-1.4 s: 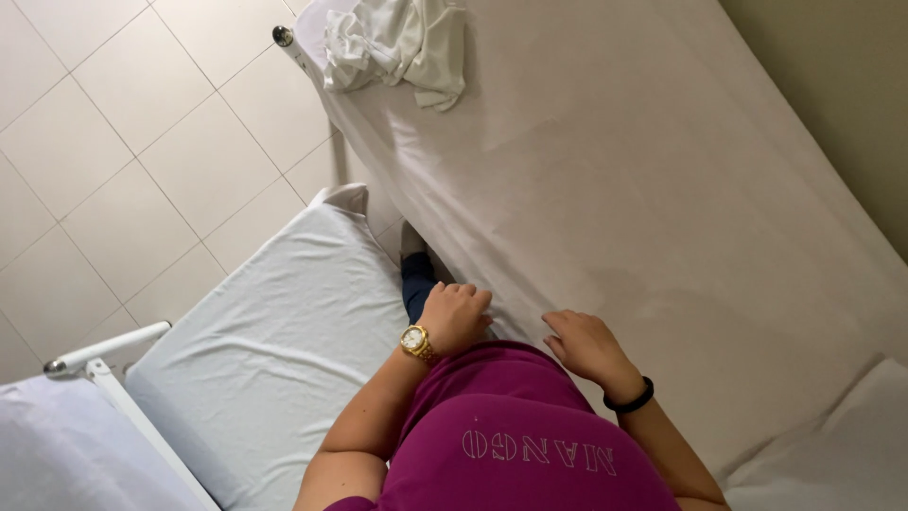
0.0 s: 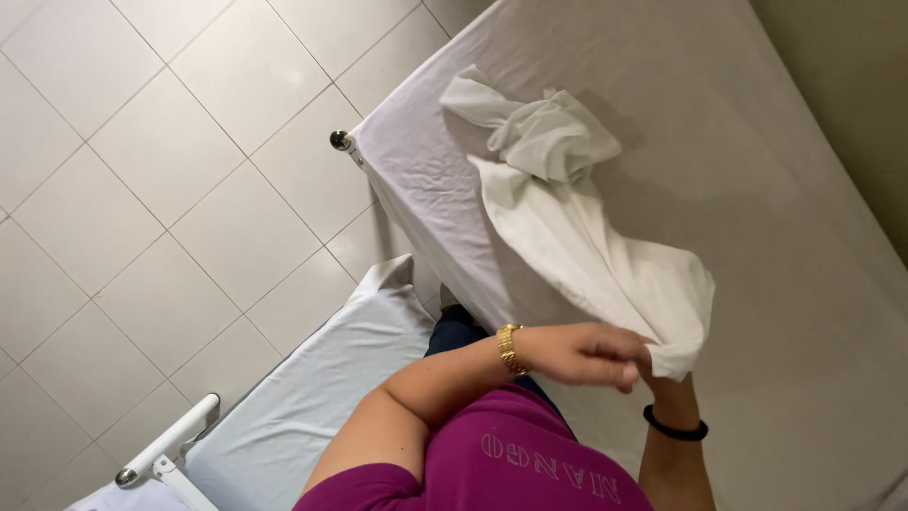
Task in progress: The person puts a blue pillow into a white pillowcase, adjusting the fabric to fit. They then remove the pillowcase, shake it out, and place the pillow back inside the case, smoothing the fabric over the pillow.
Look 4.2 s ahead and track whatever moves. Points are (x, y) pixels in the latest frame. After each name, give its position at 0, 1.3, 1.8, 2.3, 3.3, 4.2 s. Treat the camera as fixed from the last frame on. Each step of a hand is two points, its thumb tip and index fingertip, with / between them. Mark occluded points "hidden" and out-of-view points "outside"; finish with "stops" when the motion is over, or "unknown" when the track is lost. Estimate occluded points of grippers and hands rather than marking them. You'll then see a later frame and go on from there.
white pillowcase: (603, 263) (215, 344) (122, 258) (58, 259) outside outside
left hand: (626, 368)/(647, 364) outside outside outside outside outside
right hand: (627, 319)/(653, 291) (284, 350)/(270, 332) outside outside outside outside

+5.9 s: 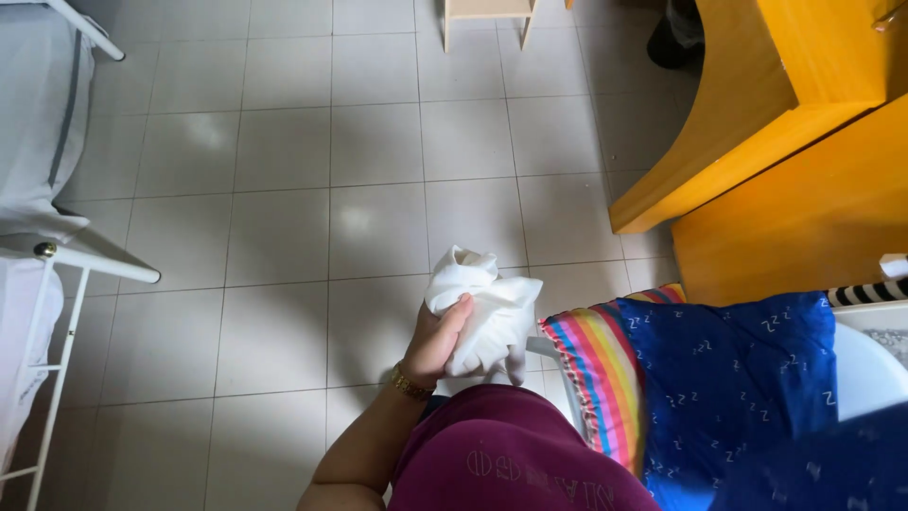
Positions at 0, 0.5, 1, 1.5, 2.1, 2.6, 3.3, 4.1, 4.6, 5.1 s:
white pillowcase: (485, 312) (299, 147) (347, 30) (330, 23) outside outside outside outside outside outside
blue pillow with Z pattern: (823, 468) (550, 145) (298, 114) (351, 133) (403, 38) outside outside outside outside outside
left hand: (465, 297)/(473, 274) (248, 131)/(244, 117) (332, 50)/(330, 0) (302, 25)/outside outside outside outside outside outside outside
right hand: (875, 374)/(854, 369) (613, 189)/(592, 196) (579, 64)/(514, 67) (367, 49)/(367, 17) (395, 47)/(382, 8) outside outside outside outside outside

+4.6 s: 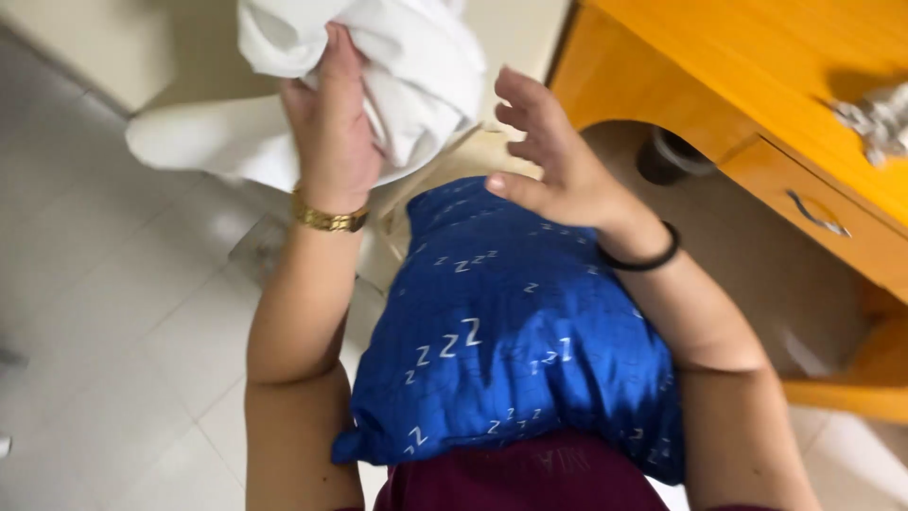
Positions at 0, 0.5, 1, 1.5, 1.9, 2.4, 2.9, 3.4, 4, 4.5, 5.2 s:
white pillowcase: (383, 78) (491, 135) (438, 108) (490, 123) (488, 125) (467, 104) (507, 123) (512, 143) (570, 127) (696, 274) (705, 329)
blue pillow with Z pattern: (504, 334) (504, 334) (504, 334) (504, 334) (504, 334) (504, 334) (504, 334) (504, 334) (504, 334) (553, 299) (390, 111)
left hand: (346, 56)/(333, 11) (439, 118)/(435, 114) (293, 33)/(287, 27) (339, 100)/(333, 89) (322, 77)/(336, 73) (392, 43)/(436, 21) (514, 169)/(508, 107) (460, 114)/(453, 118) (412, 281)/(454, 203) (421, 258)/(418, 221) (285, 110)/(263, 107)
right hand: (492, 187)/(504, 88) (550, 134)/(555, 127) (602, 120)/(598, 103) (731, 72)/(726, 65) (763, 45)/(754, 22) (577, 109)/(580, 88) (541, 130)/(536, 118) (587, 120)/(573, 113) (599, 151)/(623, 113) (744, 282)/(725, 252) (724, 339)/(730, 300)

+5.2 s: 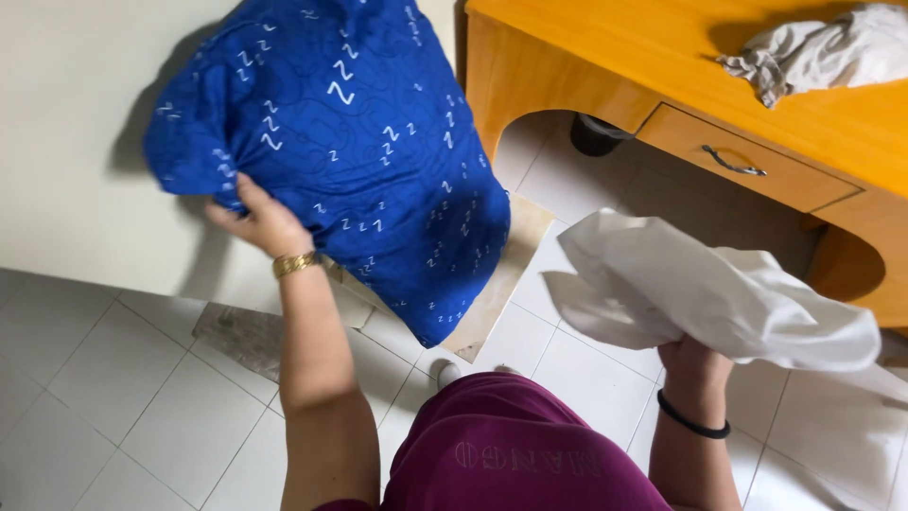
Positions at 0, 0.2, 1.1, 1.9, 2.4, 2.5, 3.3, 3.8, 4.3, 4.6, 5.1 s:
white pillowcase: (702, 291) (686, 308) (604, 335) (589, 488) outside outside outside outside outside outside outside
blue pillow with Z pattern: (340, 149) (448, 201) stops
left hand: (237, 181)/(213, 183) (339, 217)/(273, 217) (589, 357)/(584, 312) (479, 466)/(469, 457) outside outside outside outside outside outside outside
right hand: (723, 297)/(717, 257) (671, 323)/(670, 274) (741, 379)/(755, 352) (695, 505)/(703, 472) outside outside outside outside outside outside outside

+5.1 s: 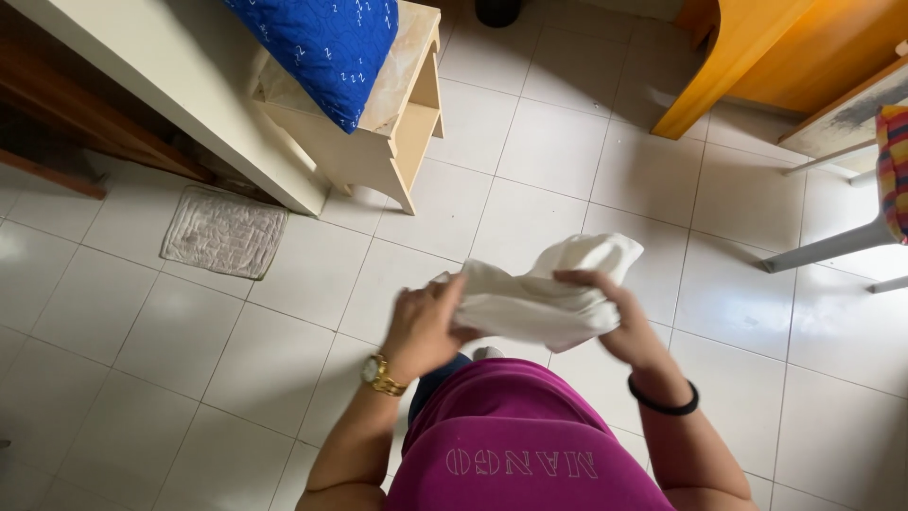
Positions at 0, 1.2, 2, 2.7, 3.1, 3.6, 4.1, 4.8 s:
white pillowcase: (539, 298) (536, 328) (529, 305) (509, 282) (537, 324) (565, 252) (505, 281) (487, 299)
left hand: (490, 334)/(476, 292) (481, 341)/(482, 316) (449, 313)/(457, 297) (385, 307)/(391, 289) (506, 328)/(514, 282) (534, 324)/(539, 280) (403, 209)/(417, 198) (444, 271)/(437, 257)
right hand: (564, 313)/(562, 273) (567, 309)/(554, 290) (561, 298)/(580, 260) (633, 273)/(638, 255) (549, 296)/(544, 277) (605, 252)/(631, 231) (618, 286)/(630, 247) (528, 343)/(526, 309)

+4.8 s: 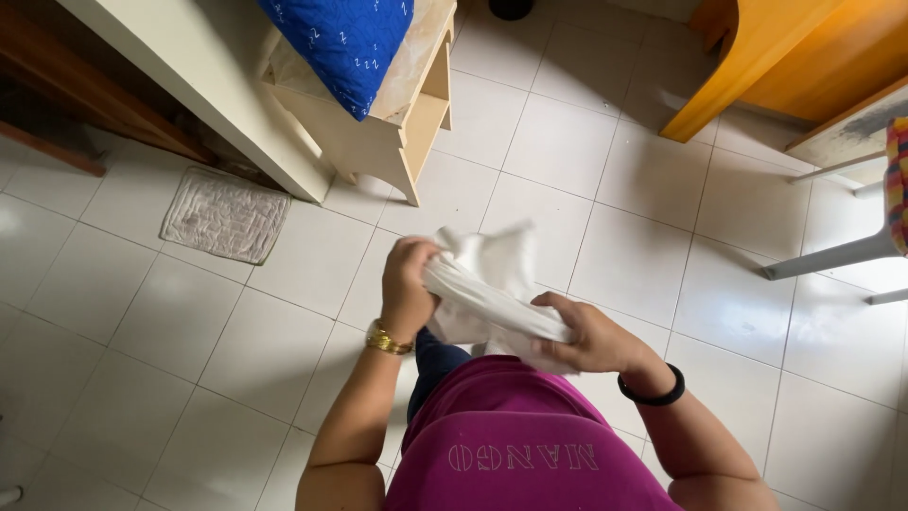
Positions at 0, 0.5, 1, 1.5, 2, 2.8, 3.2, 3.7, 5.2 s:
white pillowcase: (490, 295) (516, 305) (508, 315) (487, 297) (535, 277) (485, 278) (482, 218) (429, 158) outside
left hand: (446, 267)/(440, 252) (465, 295)/(466, 279) (531, 335)/(501, 289) (436, 239)/(412, 228) (408, 332)/(383, 317) (465, 317)/(436, 255) (403, 227)/(383, 227) (378, 139)/(367, 142) (377, 45)/(328, 11)
right hand: (530, 341)/(528, 306) (561, 300)/(554, 293) (504, 334)/(512, 294) (547, 355)/(529, 317) (678, 362)/(716, 344) (573, 252)/(580, 240) (616, 228)/(640, 216) (470, 200)/(501, 118) outside

